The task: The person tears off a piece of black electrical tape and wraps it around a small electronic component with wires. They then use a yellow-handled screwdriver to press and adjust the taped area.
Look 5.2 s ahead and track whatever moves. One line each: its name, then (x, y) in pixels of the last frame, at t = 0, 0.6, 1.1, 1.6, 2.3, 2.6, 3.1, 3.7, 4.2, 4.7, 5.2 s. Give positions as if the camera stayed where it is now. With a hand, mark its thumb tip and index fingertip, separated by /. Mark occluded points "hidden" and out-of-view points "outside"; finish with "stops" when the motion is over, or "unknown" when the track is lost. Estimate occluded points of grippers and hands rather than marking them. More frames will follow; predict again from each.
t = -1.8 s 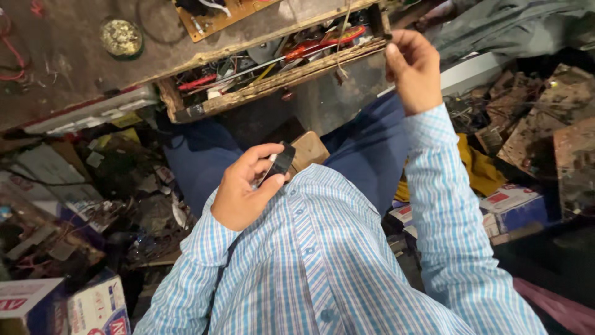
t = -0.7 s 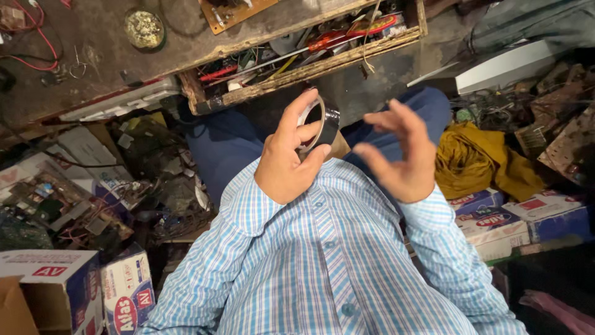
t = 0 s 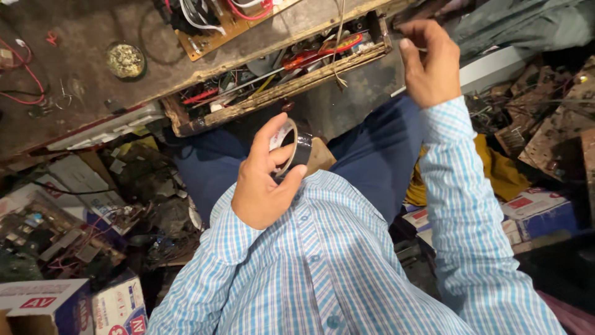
roll of black electrical tape: (291, 148) (289, 156) (292, 153) (291, 153) (299, 195) (303, 195) (304, 176) (305, 168) (294, 135) (310, 149) (305, 138)
left hand: (302, 169)/(280, 116) (298, 175)/(277, 130) (301, 172)/(281, 126) (304, 175)/(280, 123) (310, 215)/(297, 148) (313, 217)/(304, 150) (316, 202)/(307, 126) (316, 195)/(308, 120) (302, 166)/(282, 103) (305, 180)/(290, 115) (296, 160)/(282, 139)
right hand: (407, 44)/(407, 29) (376, 46)/(384, 49) (383, 90)/(389, 92) (322, 177)/(334, 151) (322, 202)/(308, 185) (325, 203)/(313, 182) (336, 179)/(324, 167) (344, 185)/(320, 167) (341, 143)/(362, 107) (324, 107)/(319, 132) (332, 102)/(323, 130)

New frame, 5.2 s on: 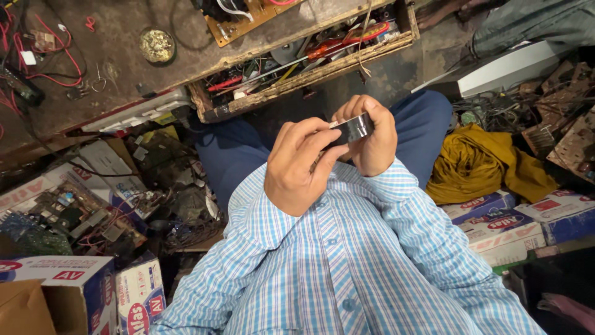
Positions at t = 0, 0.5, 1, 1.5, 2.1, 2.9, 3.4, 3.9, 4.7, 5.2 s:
roll of black electrical tape: (348, 131) (343, 129) (337, 130) (334, 133) (314, 123) (346, 223) (352, 240) (357, 238) (329, 163) (330, 164)
left hand: (342, 150)/(334, 131) (338, 143)/(325, 124) (332, 139)/(319, 125) (333, 142)/(323, 136) (331, 155)/(321, 121) (339, 189)/(351, 149) (368, 279)/(368, 217) (368, 290)/(374, 224) (353, 186)/(330, 139) (339, 177)/(325, 143)
right hand: (372, 101)/(360, 125) (370, 104)/(356, 126) (366, 110)/(352, 124) (362, 109)/(349, 129) (350, 89)/(348, 77) (364, 209)/(394, 210) (378, 259)/(393, 244) (387, 262)/(400, 258) (389, 177)/(406, 162) (349, 174)/(346, 153)

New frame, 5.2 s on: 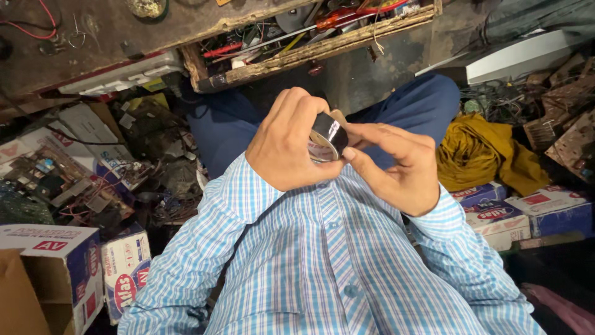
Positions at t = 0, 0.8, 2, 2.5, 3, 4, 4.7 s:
roll of black electrical tape: (326, 138) (326, 176) (327, 185) (329, 189) (331, 188) (332, 187) (334, 181)
left hand: (336, 155)/(323, 109) (337, 190)/(323, 154) (340, 207)/(324, 161) (338, 212)/(328, 164) (340, 209)/(331, 165) (338, 211)/(338, 168) (336, 208)/(353, 123)
right hand: (348, 153)/(347, 126) (342, 181)/(342, 167) (350, 176)/(340, 175) (347, 186)/(345, 182) (356, 179)/(342, 182) (364, 169)/(362, 162) (355, 192)/(350, 175)

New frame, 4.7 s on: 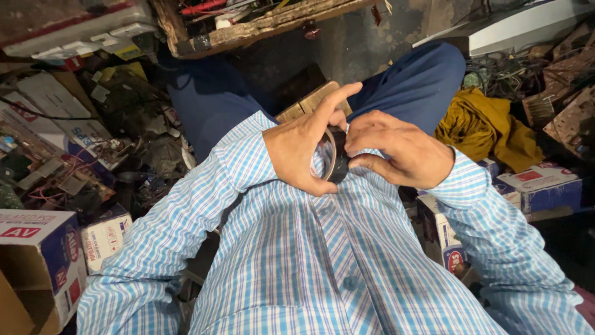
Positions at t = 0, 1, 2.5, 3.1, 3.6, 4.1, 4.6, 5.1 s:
roll of black electrical tape: (331, 155) (335, 154) (333, 137) (344, 115) (340, 139) (343, 142) (344, 144) (345, 149)
left hand: (332, 188)/(356, 82) (332, 186)/(357, 89) (335, 167)/(352, 63) (338, 135)/(362, 53) (338, 159)/(360, 78) (341, 158)/(360, 84) (339, 155)/(370, 95) (339, 158)/(372, 98)
right hand: (356, 169)/(351, 148) (363, 154)/(352, 146) (384, 126)/(399, 111) (365, 121)/(388, 73) (354, 142)/(372, 101) (361, 136)/(378, 113) (357, 145)/(375, 102) (362, 146)/(377, 115)

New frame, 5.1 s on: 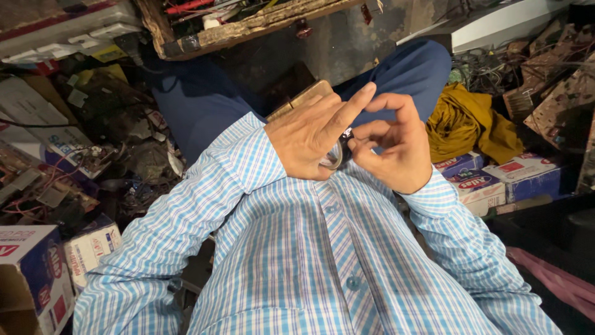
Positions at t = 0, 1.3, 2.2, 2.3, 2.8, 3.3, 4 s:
roll of black electrical tape: (335, 149) (339, 147) (330, 130) (330, 130) (328, 129) (329, 103) (328, 155)
left hand: (328, 161)/(368, 83) (330, 170)/(359, 85) (326, 127)/(361, 55) (324, 130)/(356, 55) (334, 164)/(316, 30) (325, 130)/(323, 115) (333, 169)/(332, 165)
right hand: (356, 146)/(373, 107) (364, 138)/(380, 97) (352, 123)/(367, 91) (350, 121)/(358, 101) (362, 128)/(366, 102) (339, 139)/(364, 129) (346, 158)/(365, 166)

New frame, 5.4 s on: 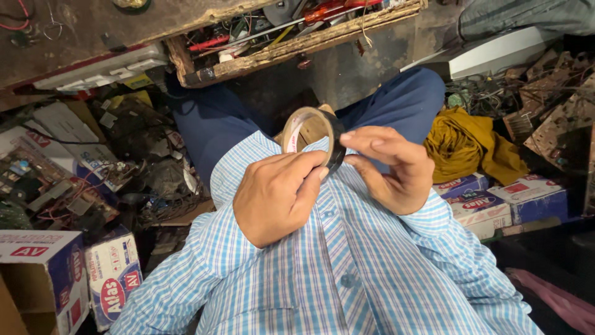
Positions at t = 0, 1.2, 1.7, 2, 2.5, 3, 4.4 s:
roll of black electrical tape: (313, 140) (314, 139) (309, 141) (311, 136) (333, 143) (339, 142) (307, 89)
left hand: (323, 174)/(322, 160) (322, 164)/(322, 149) (325, 170)/(326, 158) (323, 165)/(323, 152) (310, 146)/(315, 119) (322, 147)/(325, 134) (290, 39)/(286, 37)
right hand: (349, 160)/(376, 140) (351, 156)/(372, 132) (345, 157)/(343, 145) (346, 156)/(353, 136) (357, 122)/(331, 110) (349, 130)/(335, 113) (307, 108)/(305, 101)

